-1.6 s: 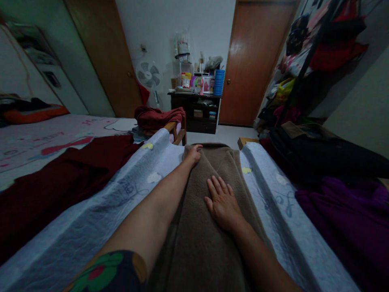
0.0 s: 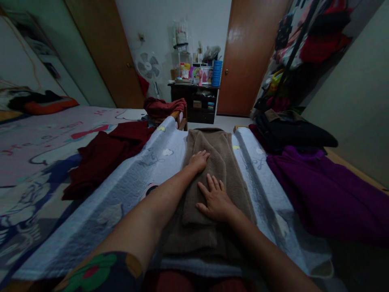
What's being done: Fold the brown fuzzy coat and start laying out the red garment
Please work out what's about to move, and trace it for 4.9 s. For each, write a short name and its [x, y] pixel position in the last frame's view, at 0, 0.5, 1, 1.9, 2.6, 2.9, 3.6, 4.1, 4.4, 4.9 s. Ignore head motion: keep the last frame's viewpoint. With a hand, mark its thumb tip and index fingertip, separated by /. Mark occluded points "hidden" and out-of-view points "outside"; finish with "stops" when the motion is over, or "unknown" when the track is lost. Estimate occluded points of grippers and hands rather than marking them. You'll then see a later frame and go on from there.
brown fuzzy coat: [210, 172] [210, 173] [209, 179] [209, 181] [210, 181] [209, 181] [209, 182] [210, 181] [210, 181] [211, 184]
left hand: [204, 160]/[210, 154] [208, 179]/[214, 173] [205, 222]/[215, 209] [212, 255]/[212, 216] [196, 248]/[210, 217] [191, 251]/[211, 218] [192, 231]/[211, 215] [208, 237]/[211, 224] [206, 232]/[213, 215] [206, 250]/[214, 232]
right hand: [195, 206]/[198, 183] [208, 206]/[202, 195] [222, 220]/[215, 207] [231, 257]/[230, 244] [229, 246]/[222, 235] [230, 251]/[221, 237] [232, 234]/[223, 230] [231, 225]/[224, 216] [230, 228]/[224, 217] [228, 243]/[230, 241]

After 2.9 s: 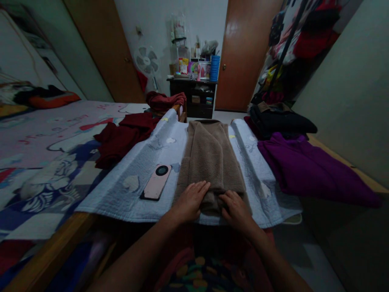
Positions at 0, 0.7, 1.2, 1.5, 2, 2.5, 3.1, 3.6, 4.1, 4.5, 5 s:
left hand: [195, 208]/[210, 185] [195, 194]/[210, 183] [207, 196]/[210, 188] [206, 195]/[212, 183] [207, 204]/[212, 192] [208, 210]/[216, 197] [200, 201]/[212, 191] [189, 201]/[202, 190] [186, 193]/[180, 178] [182, 195]/[186, 182] [205, 192]/[212, 180]
right hand: [225, 207]/[218, 198] [226, 193]/[219, 192] [226, 191]/[220, 184] [225, 193]/[220, 185] [223, 200]/[224, 200] [227, 204]/[222, 199] [226, 210]/[217, 201] [226, 210]/[218, 200] [225, 207]/[220, 199] [224, 201]/[218, 194] [222, 207]/[215, 199]

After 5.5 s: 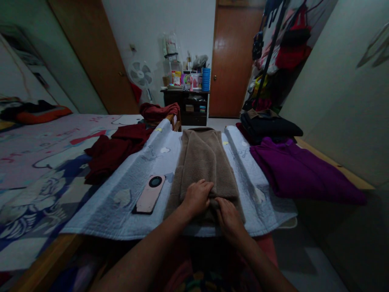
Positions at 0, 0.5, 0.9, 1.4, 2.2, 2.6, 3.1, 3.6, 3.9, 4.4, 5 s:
left hand: [207, 199]/[215, 185] [209, 191]/[217, 186] [200, 189]/[207, 177] [210, 197]/[217, 192] [211, 203]/[219, 194] [210, 203]/[216, 190] [210, 202]/[214, 189] [215, 206]/[216, 192] [214, 209]/[214, 190] [211, 215]/[213, 191] [197, 202]/[197, 187]
right hand: [219, 208]/[212, 201] [218, 210]/[211, 200] [212, 206]/[205, 197] [213, 224]/[205, 206] [219, 186]/[222, 175] [213, 169]/[216, 164] [214, 180]/[218, 170] [216, 199]/[220, 185] [214, 204]/[217, 190] [212, 208]/[216, 191] [201, 193]/[199, 182]

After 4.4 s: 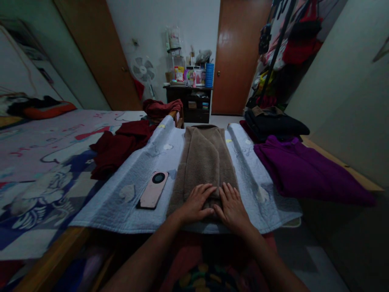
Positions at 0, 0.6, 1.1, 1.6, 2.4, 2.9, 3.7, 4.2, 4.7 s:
left hand: [214, 213]/[217, 189] [200, 199]/[200, 184] [182, 200]/[185, 180] [182, 187]/[184, 176] [197, 168]/[196, 160] [197, 156]/[194, 149] [195, 147]/[193, 141] [196, 136]/[195, 133] [196, 132]/[194, 130]
right hand: [215, 206]/[219, 189] [204, 190]/[203, 180] [205, 192]/[203, 180] [205, 191]/[203, 180] [205, 192]/[203, 181] [205, 163]/[204, 166] [198, 146]/[198, 142] stops

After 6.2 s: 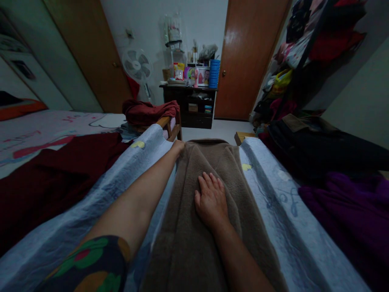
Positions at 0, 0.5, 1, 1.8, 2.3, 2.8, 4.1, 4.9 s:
right hand: [197, 191]/[198, 177] [197, 191]/[198, 177] [197, 190]/[199, 177] [199, 192]/[199, 177] [213, 187]/[205, 179] [227, 176]/[225, 169] [215, 172]/[211, 173] [217, 177]/[221, 183]

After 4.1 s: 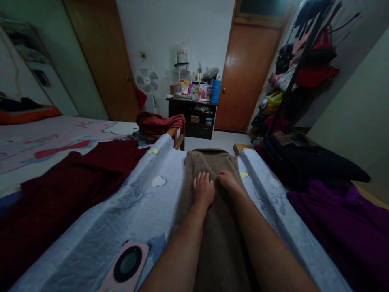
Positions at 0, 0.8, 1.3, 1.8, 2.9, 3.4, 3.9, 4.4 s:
left hand: [211, 181]/[209, 174] [210, 181]/[214, 181] [215, 184]/[222, 179] [214, 181]/[209, 185] [205, 182]/[205, 174] [205, 182]/[204, 173] [207, 183]/[207, 174] [205, 173]/[207, 172]
right hand: [218, 177]/[214, 178] [220, 181]/[223, 186] [225, 183]/[216, 173] [218, 189]/[217, 187] [216, 190]/[213, 191] [214, 193]/[212, 187] [219, 188]/[213, 184] [219, 185]/[213, 182]

